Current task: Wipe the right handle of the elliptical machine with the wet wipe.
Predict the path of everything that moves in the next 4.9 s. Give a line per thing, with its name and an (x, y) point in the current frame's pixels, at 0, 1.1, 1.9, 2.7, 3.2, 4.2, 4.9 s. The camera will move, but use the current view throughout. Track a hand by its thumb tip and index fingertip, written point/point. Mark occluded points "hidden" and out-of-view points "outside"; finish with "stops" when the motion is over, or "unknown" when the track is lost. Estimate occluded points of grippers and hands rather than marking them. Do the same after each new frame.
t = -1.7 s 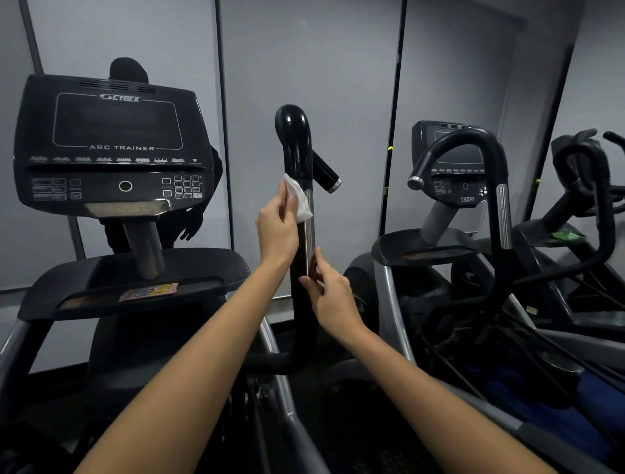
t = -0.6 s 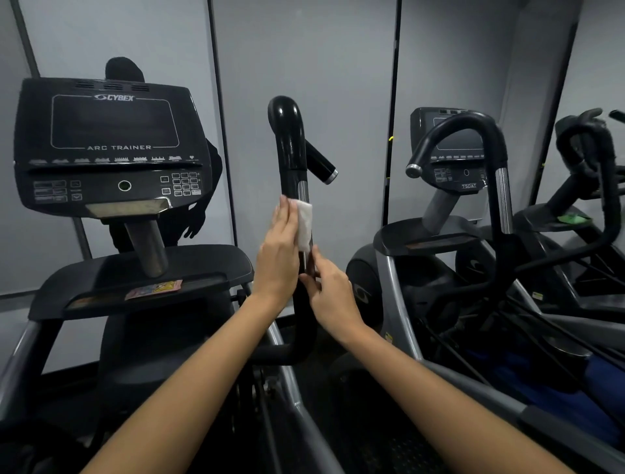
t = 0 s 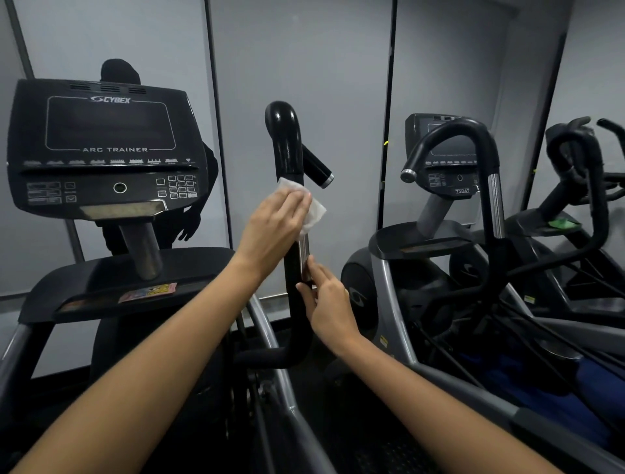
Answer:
white wet wipe: (305, 202) (304, 203) (290, 203) (292, 246) (299, 268) (304, 244) (308, 228)
left hand: (284, 225)/(300, 197) (297, 224)/(298, 196) (298, 207)/(281, 187) (303, 254)/(289, 232) (305, 281)/(285, 242) (290, 271)/(302, 236) (304, 247)/(305, 233)
right hand: (299, 279)/(305, 251) (300, 284)/(307, 255) (298, 294)/(304, 273) (302, 302)/(307, 284) (302, 306)/(307, 291) (301, 309)/(305, 293) (305, 311)/(306, 300)

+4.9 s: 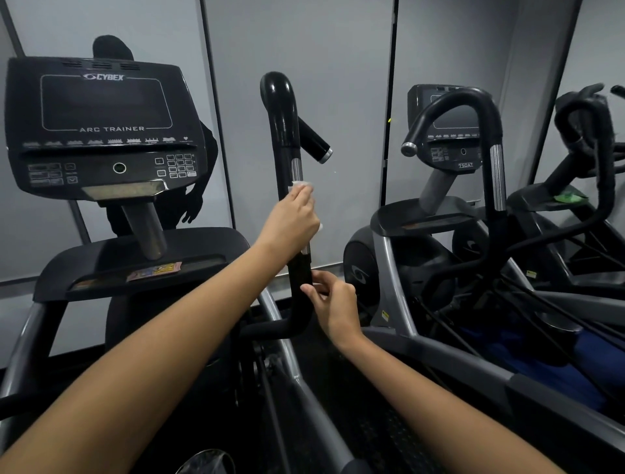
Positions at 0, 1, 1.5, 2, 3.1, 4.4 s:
white wet wipe: (306, 202) (301, 244) (299, 273) (300, 281) (303, 293) (305, 274)
left hand: (302, 221)/(303, 208) (304, 256)/(285, 219) (310, 276)/(301, 263) (316, 283)/(307, 277) (294, 227)/(290, 188) (295, 228)/(292, 189)
right hand: (305, 283)/(306, 273) (305, 291)/(306, 281) (309, 293)/(305, 285) (317, 296)/(311, 285) (307, 303)/(305, 272) (319, 306)/(307, 262)

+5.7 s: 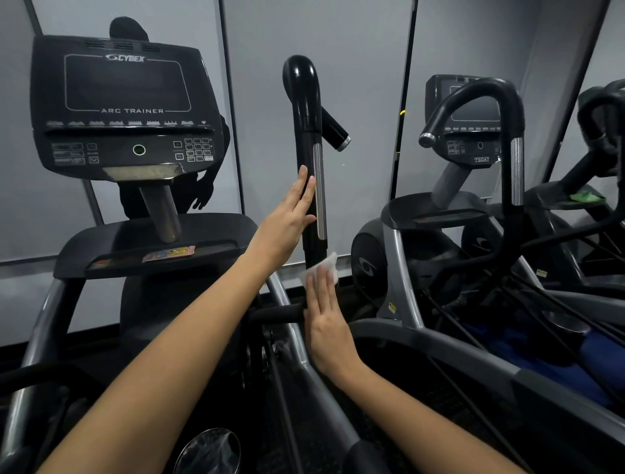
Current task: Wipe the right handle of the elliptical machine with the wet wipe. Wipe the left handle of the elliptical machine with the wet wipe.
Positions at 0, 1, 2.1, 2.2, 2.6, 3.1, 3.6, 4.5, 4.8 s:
white wet wipe: (321, 271) (329, 272) (274, 262) (248, 279) (119, 343) outside outside outside outside
left hand: (310, 216)/(312, 176) (312, 219)/(312, 178) (256, 218)/(276, 260) (240, 246)/(260, 269) (108, 340)/(128, 322) outside outside outside outside
right hand: (313, 313)/(315, 271) (307, 289)/(330, 255) (293, 265)/(280, 254) (257, 291)/(244, 275) (124, 374)/(98, 351) outside outside outside outside

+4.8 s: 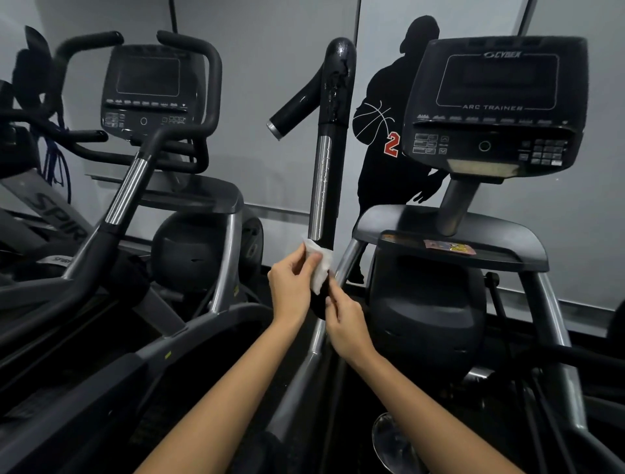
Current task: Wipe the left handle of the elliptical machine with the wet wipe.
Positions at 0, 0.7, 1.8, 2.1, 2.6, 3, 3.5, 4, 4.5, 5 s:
white wet wipe: (318, 264) (319, 276) (314, 251) (317, 247) (321, 228) (319, 211) (313, 219) (336, 234) (331, 253) (333, 205)
left hand: (319, 252)/(322, 242) (330, 264)/(326, 256) (315, 238)/(319, 254) (330, 242)/(314, 229) (335, 228)/(309, 205) (328, 227)/(311, 194) (329, 283)/(309, 258) (319, 287)/(314, 256) (322, 286)/(314, 257) (319, 275)/(313, 249)
right hand: (325, 298)/(326, 264) (333, 300)/(319, 277) (330, 304)/(321, 274) (331, 306)/(322, 275) (335, 296)/(321, 273) (320, 207)/(327, 208) (334, 208)/(328, 207) (332, 242)/(323, 238) (332, 253)/(321, 268) (332, 222)/(340, 194)

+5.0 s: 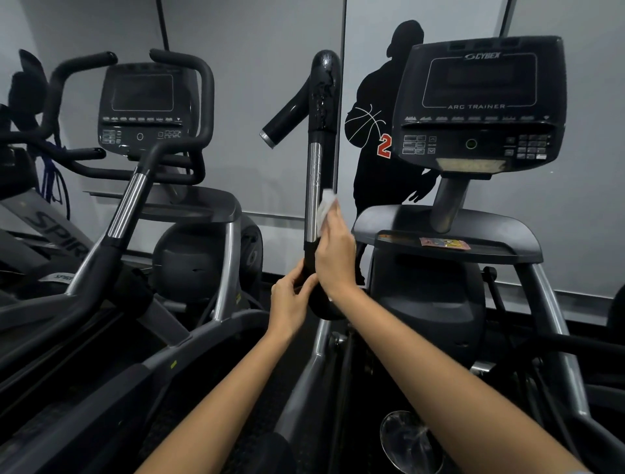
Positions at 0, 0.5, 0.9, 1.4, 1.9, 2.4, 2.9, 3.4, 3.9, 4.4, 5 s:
white wet wipe: (326, 208) (322, 199) (319, 205) (312, 204) (310, 202) (317, 199) (318, 174) (325, 153) (321, 167) (317, 182) (330, 189)
left hand: (316, 276)/(310, 251) (319, 276)/(309, 253) (319, 276)/(307, 253) (317, 277)/(307, 254) (319, 276)/(308, 254) (318, 276)/(307, 254) (320, 250)/(298, 227) (319, 244)/(302, 224) stops
right hand: (326, 224)/(332, 197) (330, 228)/(319, 187) (321, 228)/(308, 206) (311, 239)/(307, 222) (315, 240)/(310, 222) (318, 224)/(305, 206) (328, 201)/(315, 161) (334, 179)/(322, 131) (329, 198)/(317, 153) (324, 211)/(309, 175) (327, 195)/(321, 188)

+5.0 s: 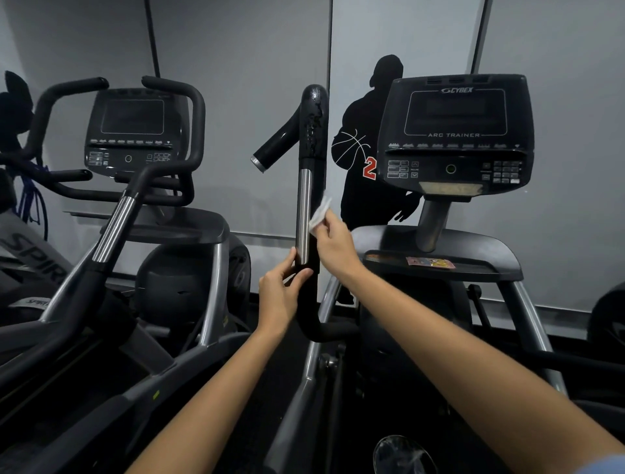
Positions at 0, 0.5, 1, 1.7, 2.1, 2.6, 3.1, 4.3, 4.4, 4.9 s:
white wet wipe: (320, 214) (323, 194) (325, 180) (310, 195) (306, 196) (317, 182) (309, 168) (316, 177) stops
left hand: (310, 270)/(292, 247) (311, 272)/(293, 248) (310, 272)/(294, 246) (311, 272)/(294, 249) (294, 226)/(291, 199) (310, 192)/(301, 168) (308, 164)/(300, 154) (308, 205)/(316, 164) (308, 208)/(320, 166) (319, 183)/(315, 153)
right hand: (317, 219)/(311, 213) (323, 194)/(317, 207) (325, 179)/(310, 191) (313, 210)/(320, 176) (315, 215)/(317, 168) (329, 229)/(329, 204) (314, 231)/(319, 202) (320, 234)/(315, 216) (319, 233)/(315, 217) (319, 233)/(321, 208)

